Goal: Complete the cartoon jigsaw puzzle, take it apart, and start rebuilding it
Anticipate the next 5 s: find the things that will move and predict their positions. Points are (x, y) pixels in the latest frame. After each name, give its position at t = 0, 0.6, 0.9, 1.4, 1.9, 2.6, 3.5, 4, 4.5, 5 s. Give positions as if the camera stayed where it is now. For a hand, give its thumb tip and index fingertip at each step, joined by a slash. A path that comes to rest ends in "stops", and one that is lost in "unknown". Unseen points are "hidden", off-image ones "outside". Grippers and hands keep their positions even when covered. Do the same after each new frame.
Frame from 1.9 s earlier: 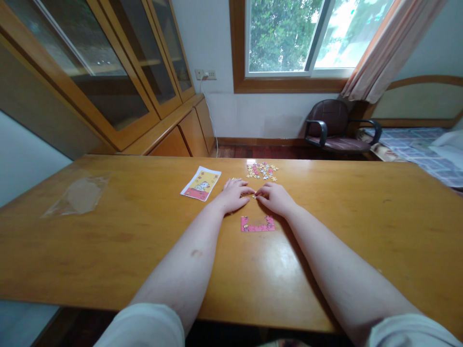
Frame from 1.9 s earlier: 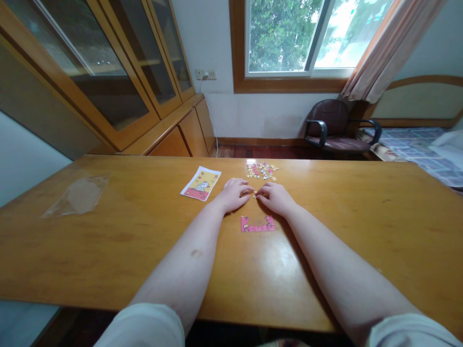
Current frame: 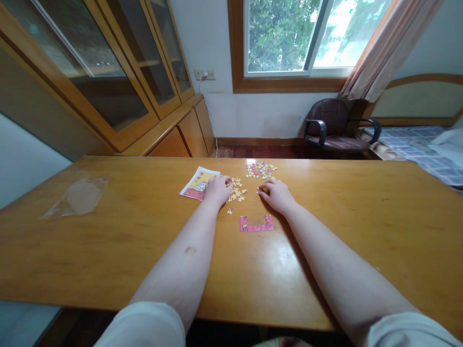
yellow jigsaw piece: (234, 180) hidden hidden hidden (237, 180) (251, 191) (253, 189) (253, 190) (253, 189) hidden
left hand: (232, 184)/(232, 182) (230, 183)/(233, 181) (230, 183)/(233, 181) (230, 184)/(231, 182) (237, 183)/(241, 177) (253, 193)/(249, 190) (250, 200)/(255, 192) (250, 200)/(255, 192) (250, 201)/(255, 192) (233, 179)/(237, 177)

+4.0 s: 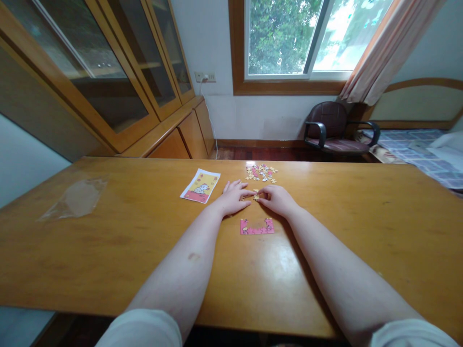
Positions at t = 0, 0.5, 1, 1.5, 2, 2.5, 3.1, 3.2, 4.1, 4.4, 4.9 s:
left hand: (250, 203)/(256, 194) (250, 203)/(255, 194) (233, 181)/(237, 179) (231, 182)/(235, 181) (239, 188)/(241, 188) (243, 198)/(243, 198) stops

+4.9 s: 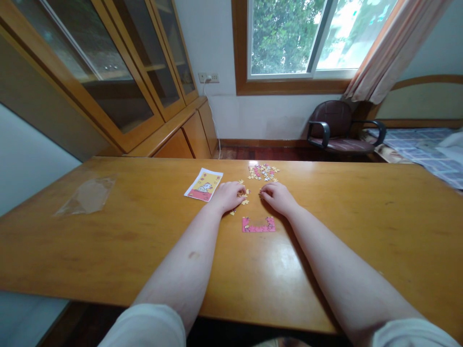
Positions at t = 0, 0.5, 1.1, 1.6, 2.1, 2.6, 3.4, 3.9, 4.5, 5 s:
yellow jigsaw edge piece: (244, 196) (244, 195) (248, 210) (246, 214) stops
yellow jigsaw edge piece: hidden hidden hidden hidden hidden hidden (234, 197) (234, 197) (235, 196) (257, 194)
left hand: (245, 198)/(245, 195) (244, 198)/(244, 196) (247, 210)/(248, 210) (248, 215)/(247, 213) (247, 215)/(246, 213) (247, 201)/(244, 202) (233, 192)/(231, 189) (231, 193)/(233, 192) (234, 196)/(234, 194) (252, 194)/(256, 195)
right hand: (262, 193)/(261, 196) (262, 193)/(261, 195) (261, 193)/(261, 196) (248, 221)/(260, 217) (248, 220)/(258, 217) (248, 218)/(259, 216) (259, 196)/(262, 200) (258, 196)/(262, 201) (258, 196)/(262, 200) (256, 196)/(257, 197)

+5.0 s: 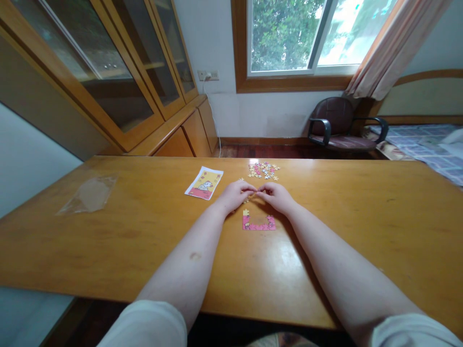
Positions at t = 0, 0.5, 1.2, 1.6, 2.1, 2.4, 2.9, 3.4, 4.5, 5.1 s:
yellow jigsaw edge piece: (257, 192) (265, 200) (271, 211) stops
left hand: (252, 192)/(256, 193) (261, 201)/(261, 194) (270, 223)/(271, 191) stops
right hand: (256, 194)/(257, 195) (265, 203)/(264, 202) (270, 212)/(268, 210) (270, 213)/(269, 212) (269, 215)/(270, 211) (268, 215)/(272, 209) (265, 204)/(270, 203) (267, 191)/(271, 195) stops

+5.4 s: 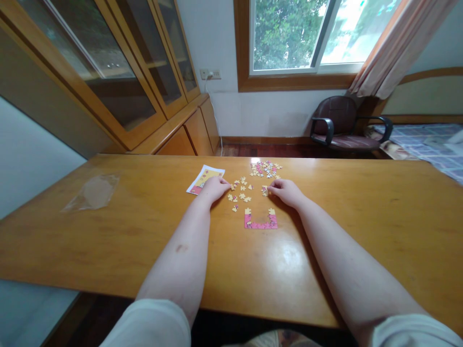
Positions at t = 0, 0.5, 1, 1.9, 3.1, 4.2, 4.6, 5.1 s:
yellow patterned jigsaw piece: (233, 186) (234, 186) (234, 186) (238, 186) (261, 195) stops
left hand: (229, 188)/(229, 190) (230, 186)/(229, 184) (233, 185)/(231, 185) (236, 187)/(236, 187) (258, 194)/(256, 189) (259, 203)/(266, 192) (259, 203)/(265, 197) (258, 200)/(266, 194)
right hand: (268, 188)/(271, 193) (269, 188)/(272, 193) (269, 188)/(271, 192) (269, 188)/(271, 192) (263, 196)/(261, 193) (268, 199)/(267, 195) (267, 199)/(268, 197) (269, 193)/(269, 197)

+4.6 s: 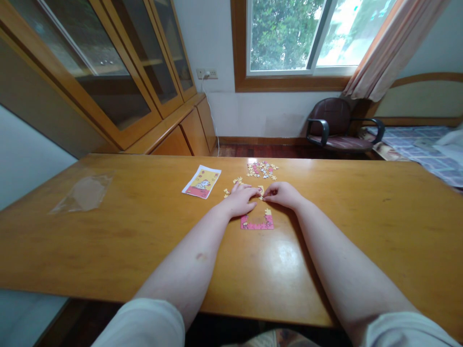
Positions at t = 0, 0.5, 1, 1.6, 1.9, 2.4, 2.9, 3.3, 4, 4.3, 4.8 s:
small yellow jigsaw piece: hidden hidden hidden (242, 200) (242, 200) (242, 200) (242, 199) (243, 198) (259, 198) (260, 203) (261, 203)
left hand: (255, 204)/(262, 197) (254, 200)/(263, 194) (252, 199)/(261, 197) (240, 184)/(245, 182) (231, 183)/(236, 183) (231, 182)/(233, 183) (237, 197)/(241, 197) (242, 199)/(243, 197) (258, 201)/(261, 197) (258, 203)/(262, 201) (257, 203)/(260, 203)

